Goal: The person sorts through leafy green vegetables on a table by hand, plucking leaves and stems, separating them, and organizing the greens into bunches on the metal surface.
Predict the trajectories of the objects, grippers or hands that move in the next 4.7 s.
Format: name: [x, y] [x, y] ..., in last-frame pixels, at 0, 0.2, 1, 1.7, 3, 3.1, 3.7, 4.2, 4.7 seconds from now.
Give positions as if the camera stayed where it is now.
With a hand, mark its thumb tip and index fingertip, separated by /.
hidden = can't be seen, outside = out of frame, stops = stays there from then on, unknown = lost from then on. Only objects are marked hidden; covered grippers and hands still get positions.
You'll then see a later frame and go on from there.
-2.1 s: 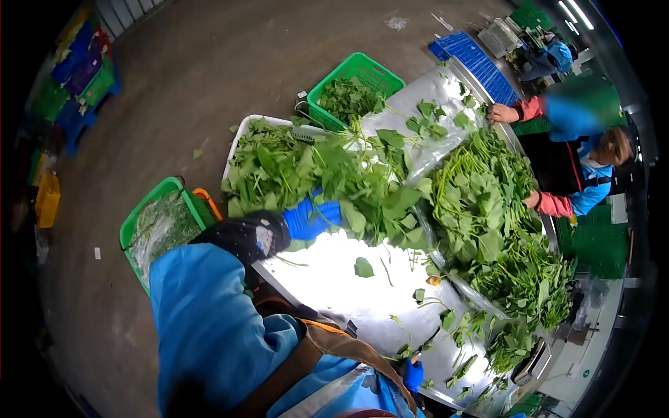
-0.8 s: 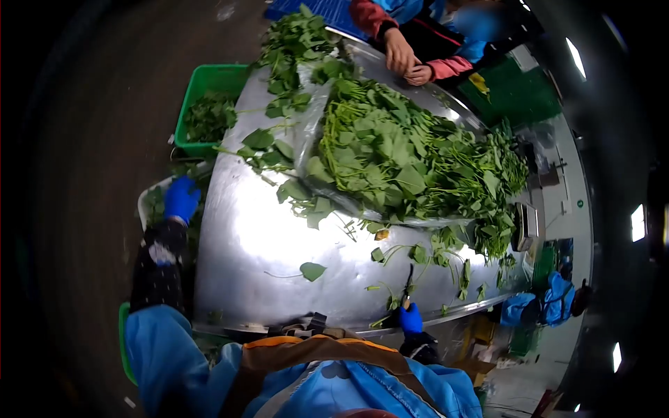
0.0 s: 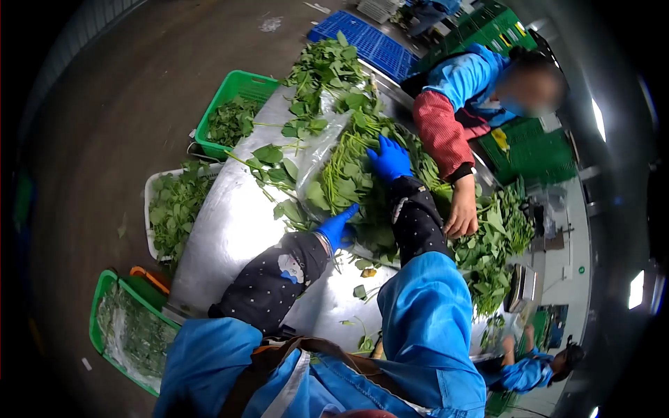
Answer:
curved knife with wooden handle: [378, 343] [378, 343] [378, 343] [378, 343] [331, 314] [324, 308] [369, 321] [398, 327] [386, 326]
large armful of leafy greens: [361, 193] [357, 198] [332, 253] [276, 294] [276, 296] [275, 297] [272, 296] [280, 278] [298, 276]
left hand: [355, 206]/[353, 220] [353, 205]/[349, 220] [302, 279]/[304, 259] [296, 287]/[275, 241] [291, 290]/[278, 263] [289, 292]/[278, 270] [285, 285]/[277, 265] [308, 313]/[334, 302] [290, 319]/[310, 306]
right hand: [369, 150]/[381, 138] [360, 169]/[378, 164] [318, 275]/[345, 253] [382, 325]/[376, 319] [330, 331]/[339, 325] [325, 324]/[331, 317] [311, 314]/[315, 310] [388, 341]/[395, 337] [364, 326]/[363, 319]

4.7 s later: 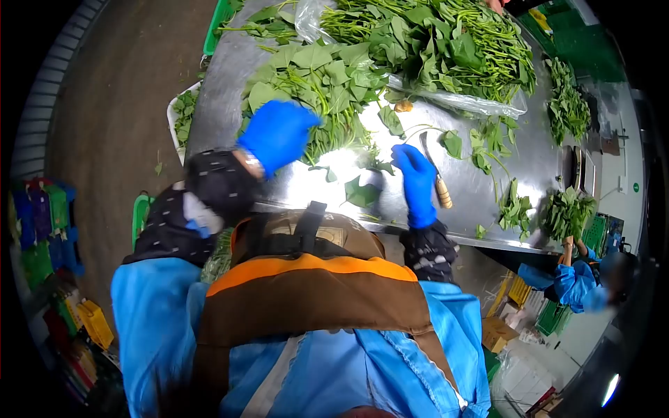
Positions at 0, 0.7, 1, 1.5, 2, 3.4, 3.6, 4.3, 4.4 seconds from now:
bunch of aligned leafy stems: hidden hidden hidden [293, 110] [255, 148] [239, 138] [231, 116] [265, 135] [257, 139]
left hand: [292, 144]/[319, 127] [270, 123]/[265, 121] [296, 129]/[284, 129] [316, 159]/[317, 146] [289, 181]/[292, 182] [290, 138]/[309, 146] [281, 142]/[293, 140] [317, 187]/[318, 179] [309, 185]/[322, 171]
right hand: [398, 154]/[396, 147] [327, 139]/[326, 134] [307, 124]/[311, 124] [314, 130]/[313, 135] [405, 112]/[391, 111] [332, 124]/[339, 141] [343, 127]/[343, 134] [292, 150]/[293, 143] [290, 152]/[291, 143]

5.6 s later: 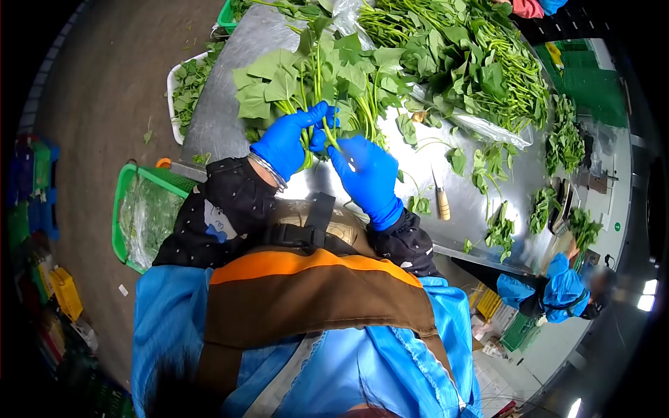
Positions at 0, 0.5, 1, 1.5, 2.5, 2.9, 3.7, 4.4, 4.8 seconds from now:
bunch of aligned leafy stems: [284, 96] [243, 79] [249, 105] [273, 102] [238, 93] [249, 98] [218, 78] [249, 85] [252, 90]
left hand: [320, 109]/[335, 112] [276, 78]/[288, 82] [278, 108]/[295, 106] [334, 137]/[349, 111] [279, 85]/[293, 76] [307, 109]/[316, 103] [252, 74]/[266, 77] [301, 97]/[310, 89] [299, 103]/[304, 95]
right hand: [331, 154]/[337, 145] [390, 156]/[390, 148] [390, 135]/[388, 128] [347, 156]/[345, 144] [381, 121]/[382, 119] [396, 116]/[401, 112] [389, 141]/[382, 140] [448, 132]/[445, 126] [442, 132]/[447, 128]

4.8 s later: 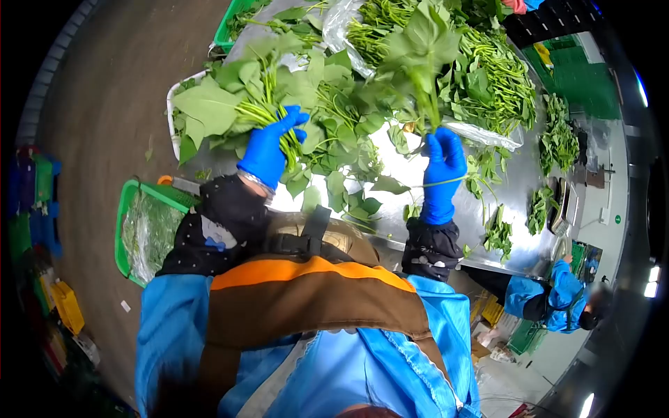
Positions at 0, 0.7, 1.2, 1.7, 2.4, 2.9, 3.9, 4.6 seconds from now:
bunch of aligned leafy stems: [249, 107] [287, 115] [294, 112] [215, 99] [248, 112] [259, 115] [288, 116] [284, 114]
left hand: [293, 118]/[297, 111] [320, 141]/[337, 116] [306, 136]/[327, 117] [233, 101]/[244, 85] [270, 115]/[279, 104] [286, 120]/[293, 109] [328, 138]/[329, 132] [320, 135]/[322, 126]
right hand: [429, 138]/[433, 134] [340, 165]/[344, 157] [354, 148]/[341, 152] [479, 155]/[458, 123] [362, 131]/[369, 129] [397, 135]/[393, 123] [340, 167]/[341, 147] [338, 159]/[338, 145]

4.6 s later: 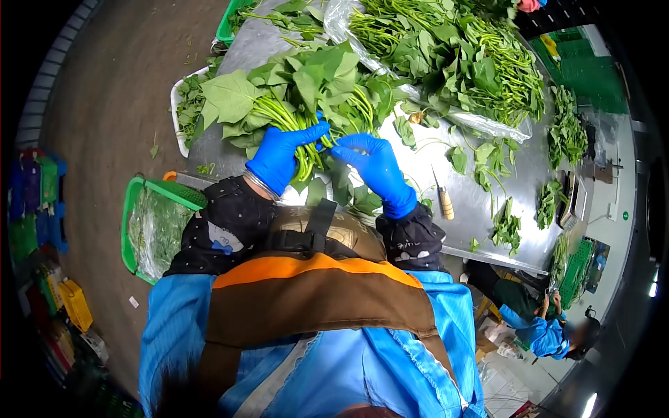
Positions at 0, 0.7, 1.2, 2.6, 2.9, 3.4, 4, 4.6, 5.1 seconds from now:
bunch of aligned leafy stems: [284, 107] [279, 103] [295, 104] [295, 103] [245, 94] [216, 86] [268, 97] [309, 101] [292, 104]
left hand: [321, 127]/[324, 118] [310, 112]/[323, 105] [317, 124]/[326, 110] [321, 130]/[326, 127] [277, 110]/[286, 105] [233, 87]/[243, 78] [297, 106]/[305, 96] [343, 134]/[348, 113] [335, 132]/[334, 113]
right hand: [341, 151]/[341, 136] [347, 143]/[345, 128] [327, 154]/[332, 145] [336, 140]/[324, 136] [352, 190]/[347, 186] [391, 152]/[396, 147] [432, 141]/[420, 135] [378, 148]/[360, 148] [359, 148]/[369, 139]

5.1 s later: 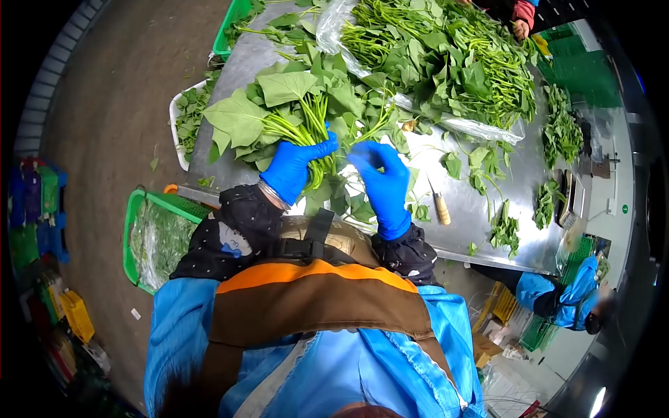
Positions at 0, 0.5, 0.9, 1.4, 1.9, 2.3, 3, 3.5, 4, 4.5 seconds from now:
curved knife with wooden handle: [436, 193] [436, 193] [436, 193] [436, 193] [444, 196] [440, 195] [429, 168] [471, 173] [498, 177] [498, 177]
bunch of aligned leafy stems: [287, 117] [283, 112] [289, 111] [320, 122] [309, 186] [309, 196] [332, 154] [453, 200] [537, 214] [521, 196]
left hand: [329, 143]/[328, 125] [305, 120]/[310, 114] [332, 131]/[331, 114] [358, 228]/[388, 184] [355, 156]/[346, 157] [358, 162]/[350, 175] [360, 119]/[362, 99] [483, 194]/[483, 161] [487, 189]/[479, 184] [420, 202]/[414, 198]
right hand: [352, 158]/[361, 149] [355, 159]/[354, 153] [312, 169]/[315, 154] [351, 173]/[347, 176] [433, 192]/[446, 186] [428, 191]/[434, 180] [401, 183]/[430, 142] [438, 195]/[449, 178] [559, 207]/[554, 200] [529, 207]/[529, 208]

